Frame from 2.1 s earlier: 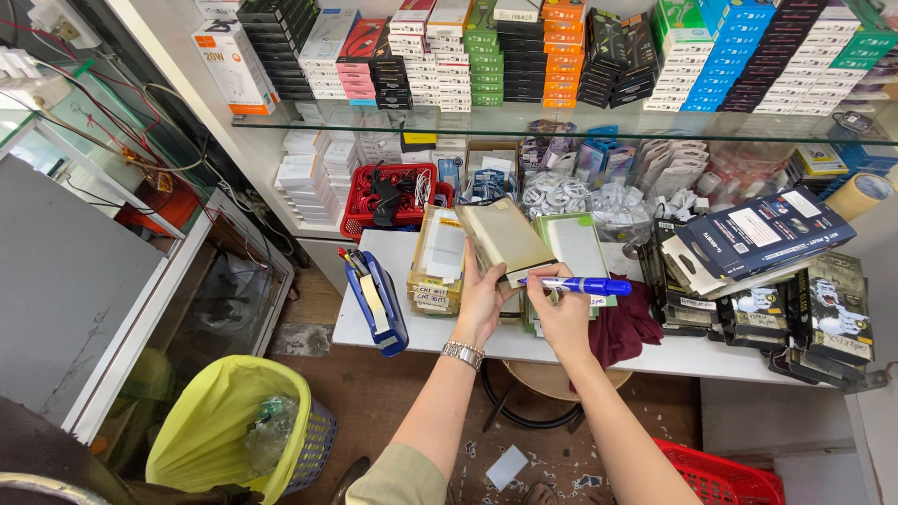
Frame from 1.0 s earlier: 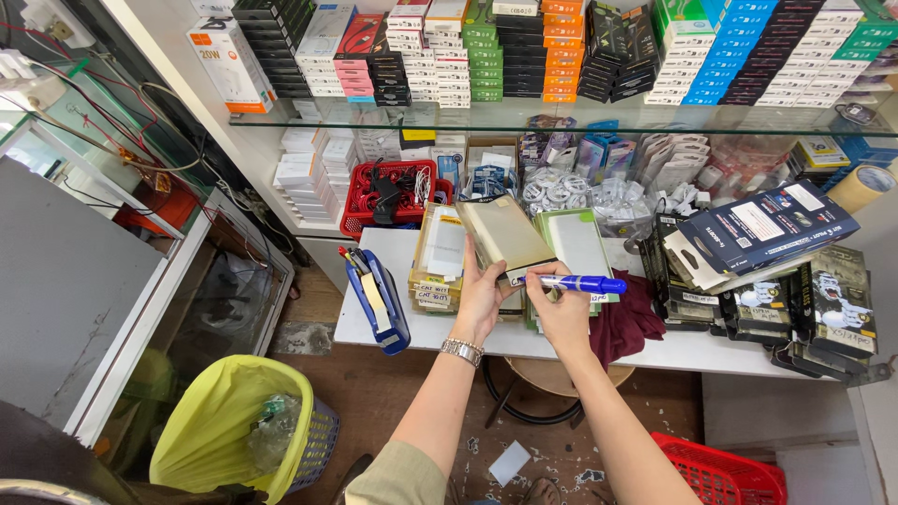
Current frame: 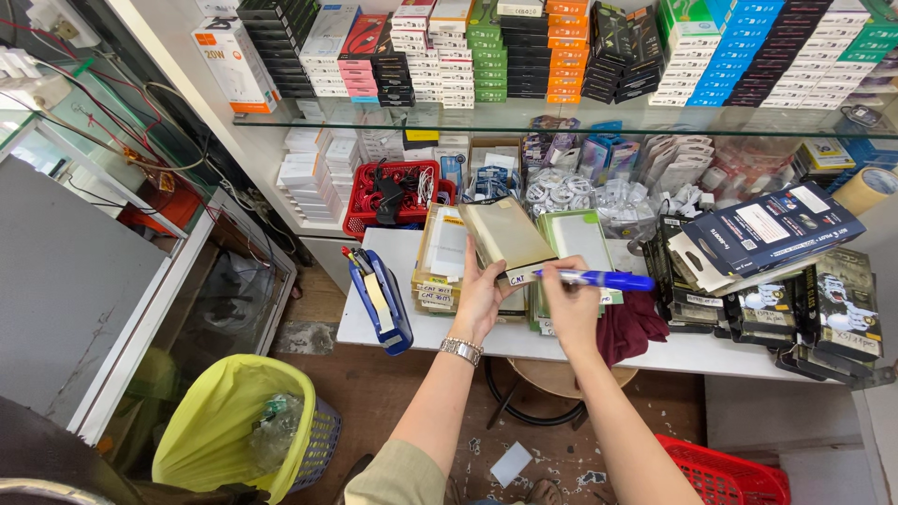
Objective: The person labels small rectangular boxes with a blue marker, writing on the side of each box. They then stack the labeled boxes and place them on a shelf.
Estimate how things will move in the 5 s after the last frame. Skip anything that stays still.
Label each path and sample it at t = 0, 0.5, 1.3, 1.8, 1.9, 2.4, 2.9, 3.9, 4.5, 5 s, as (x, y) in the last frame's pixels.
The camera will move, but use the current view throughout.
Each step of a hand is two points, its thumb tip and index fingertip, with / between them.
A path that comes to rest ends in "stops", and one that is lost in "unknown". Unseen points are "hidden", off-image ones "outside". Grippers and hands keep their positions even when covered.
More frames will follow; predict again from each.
blue marker: (596, 278) (594, 278) (591, 278) (591, 276) (597, 276) (599, 274) (605, 269) (628, 260) (595, 241) (422, 328)
beige phone case box: (508, 237) (509, 233) (511, 234) (509, 234) (510, 234) (510, 234) (509, 234) (582, 248) stops
left hand: (500, 263)/(470, 236) (499, 262)/(471, 232) (498, 261)/(471, 234) (498, 262)/(471, 234) (499, 261)/(472, 233) (498, 260)/(471, 234) (497, 260)/(471, 234) (555, 264)/(540, 252) (509, 256)/(511, 249) (371, 292)/(373, 287)
right hand: (546, 267)/(547, 269) (546, 271)/(550, 272) (545, 269)/(551, 271) (546, 268)/(552, 270) (547, 268)/(553, 269) (551, 266)/(558, 268) (560, 264)/(565, 266) (607, 257)/(612, 243) (576, 218)/(583, 207) (419, 321)/(411, 315)

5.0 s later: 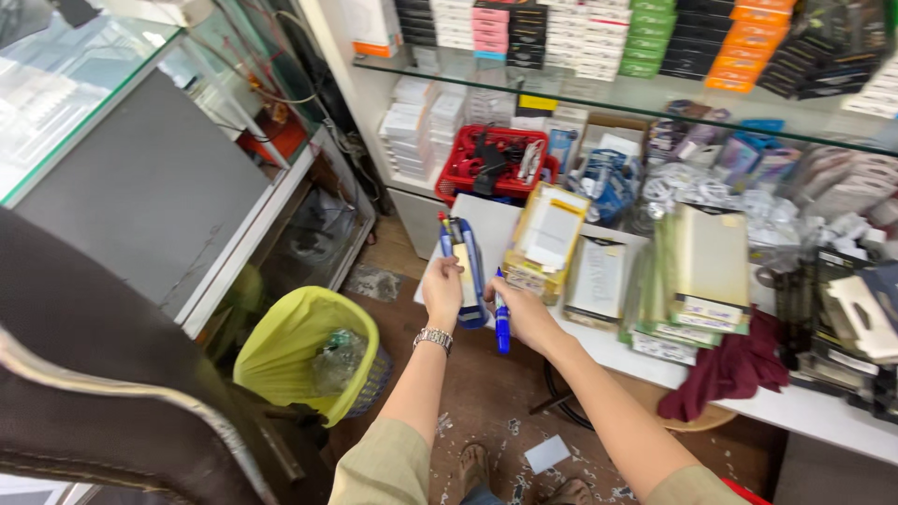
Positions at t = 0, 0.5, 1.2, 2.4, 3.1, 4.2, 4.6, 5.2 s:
blue marker: (501, 316) (471, 302) (481, 337) (505, 355) (651, 355) (630, 319) stops
white phone case box with black trim: (598, 278) (598, 278) (598, 278) (598, 278) (598, 278) (585, 293) (601, 298) (600, 298)
piece of masking tape: hidden hidden (469, 314) (494, 345) (663, 341) (621, 290) stops
left hand: (452, 266)/(454, 260) (460, 315)/(445, 256) (463, 317)/(443, 255) (463, 314)/(467, 304) (564, 319)/(564, 317) (563, 300)/(564, 309) (594, 310)/(594, 307) (580, 305)/(578, 300)
right hand: (499, 307)/(492, 300) (475, 307)/(469, 287) (475, 325)/(487, 317) (496, 349)/(512, 346) (645, 332)/(660, 325) (617, 319)/(631, 295) (613, 320)/(632, 297) (620, 318)/(630, 296)

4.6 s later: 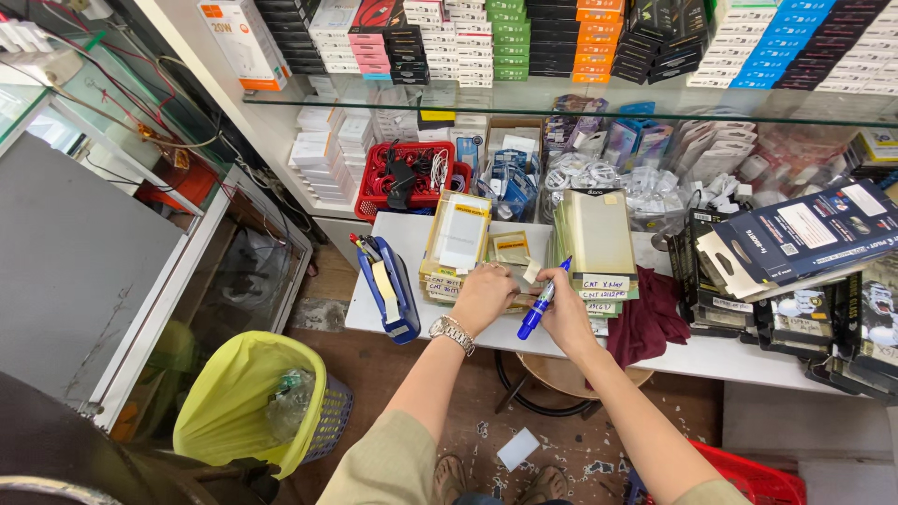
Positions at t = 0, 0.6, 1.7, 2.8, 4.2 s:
left hand: (513, 297)/(513, 294) (497, 294)/(494, 290) (500, 298)/(496, 294) (473, 284)/(476, 285) (497, 290)/(508, 292)

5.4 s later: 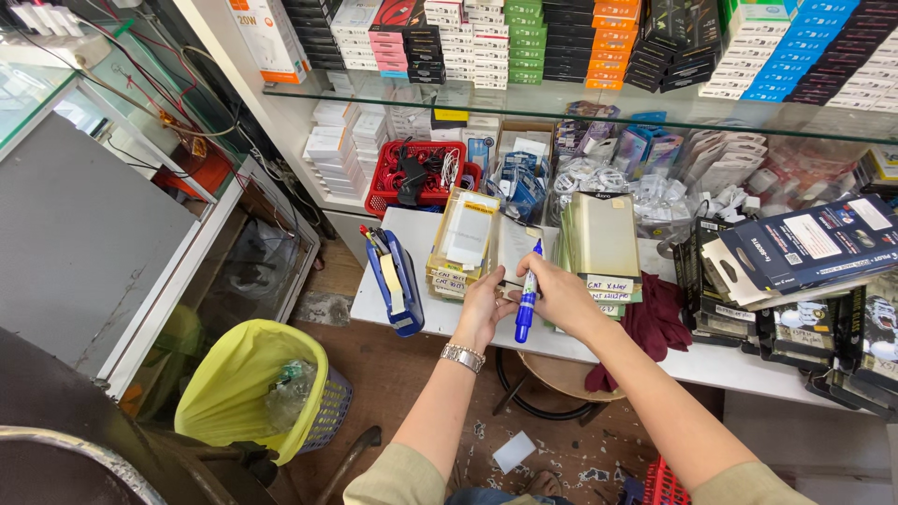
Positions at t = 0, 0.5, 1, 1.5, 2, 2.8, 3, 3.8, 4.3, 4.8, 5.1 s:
blue marker: (529, 293) (570, 296) (542, 331) (530, 325) (544, 337) (595, 290) stops
white phone case box with black trim: (516, 255) (517, 252) (512, 238) (515, 238) (529, 248) (529, 233) stops
piece of masking tape: hidden (518, 282) (519, 276) (519, 277) (526, 277) (540, 270) stops
left hand: (499, 269)/(508, 269) (490, 265)/(502, 263) (495, 259)/(505, 257) (498, 259)/(507, 257) (503, 259)/(518, 259) (517, 257)/(527, 251) stops
right hand: (513, 298)/(525, 273) (543, 286)/(568, 273) (535, 314)/(541, 303) (535, 310)/(531, 298) (549, 318)/(542, 314) (550, 279)/(559, 277) stops

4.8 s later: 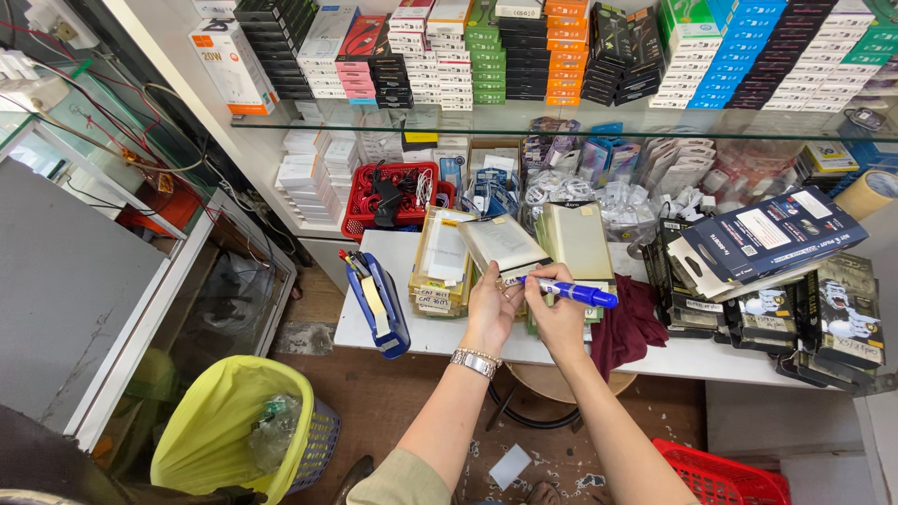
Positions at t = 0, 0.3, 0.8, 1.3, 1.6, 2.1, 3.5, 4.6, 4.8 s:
blue marker: (570, 290) (569, 290) (578, 292) (578, 293) (583, 292) (586, 291) (626, 285) (581, 249) (534, 288)
white phone case box with black trim: (504, 247) (504, 247) (505, 245) (507, 245) (508, 245) (509, 245) (512, 241) (580, 232) (580, 232)
piece of masking tape: (514, 278) (514, 278) (517, 278) (519, 278) (520, 278) (522, 278) (523, 271) (576, 275) (586, 275)
left hand: (492, 265)/(505, 260) (492, 265)/(504, 260) (492, 263)/(507, 262) (494, 263)/(509, 262) (496, 263)/(512, 262) (494, 263)/(511, 262) (497, 258)/(513, 258) (495, 267)/(498, 266) (485, 311)/(485, 310)
right hand: (527, 279)/(533, 278) (526, 281)/(532, 280) (536, 282)/(542, 279) (536, 284)/(542, 283) (543, 279)/(549, 278) (543, 278)/(549, 276) (602, 260)/(606, 247) (557, 226)/(561, 216) (513, 280)/(515, 270)

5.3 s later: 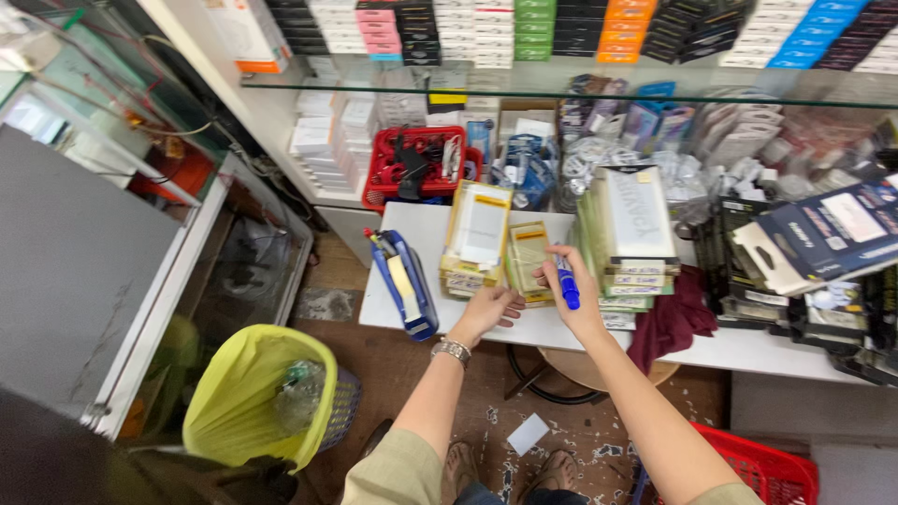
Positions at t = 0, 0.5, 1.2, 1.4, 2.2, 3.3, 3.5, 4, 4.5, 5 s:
blue marker: (567, 283) (431, 308) (425, 300) (432, 319) (449, 328) (525, 341) (560, 352) (625, 357) (641, 355) (637, 344)
yellow phone case box: (530, 261) (530, 261) (530, 261) (530, 261) (530, 261) (530, 261) (530, 261) (530, 261) (547, 256) (565, 269)
piece of masking tape: hidden hidden hidden (421, 305) (435, 315) (505, 335) (541, 340) (603, 350) (617, 349) (615, 341)
left hand: (511, 292)/(518, 301) (417, 308)/(409, 292) (410, 315)/(405, 302) (421, 319)/(407, 304) (429, 303)/(413, 310) (512, 321)/(509, 321) (529, 325)/(526, 325) (516, 298)/(512, 296) (528, 275)/(527, 280) (535, 268)/(538, 271)
right hand: (546, 264)/(547, 255) (433, 309)/(427, 298) (426, 306)/(423, 287) (432, 321)/(431, 301) (442, 322)/(459, 317) (512, 334)/(527, 324) (550, 350)/(562, 336) (607, 348)/(619, 339) (621, 347)/(631, 338) (616, 334)/(629, 324)

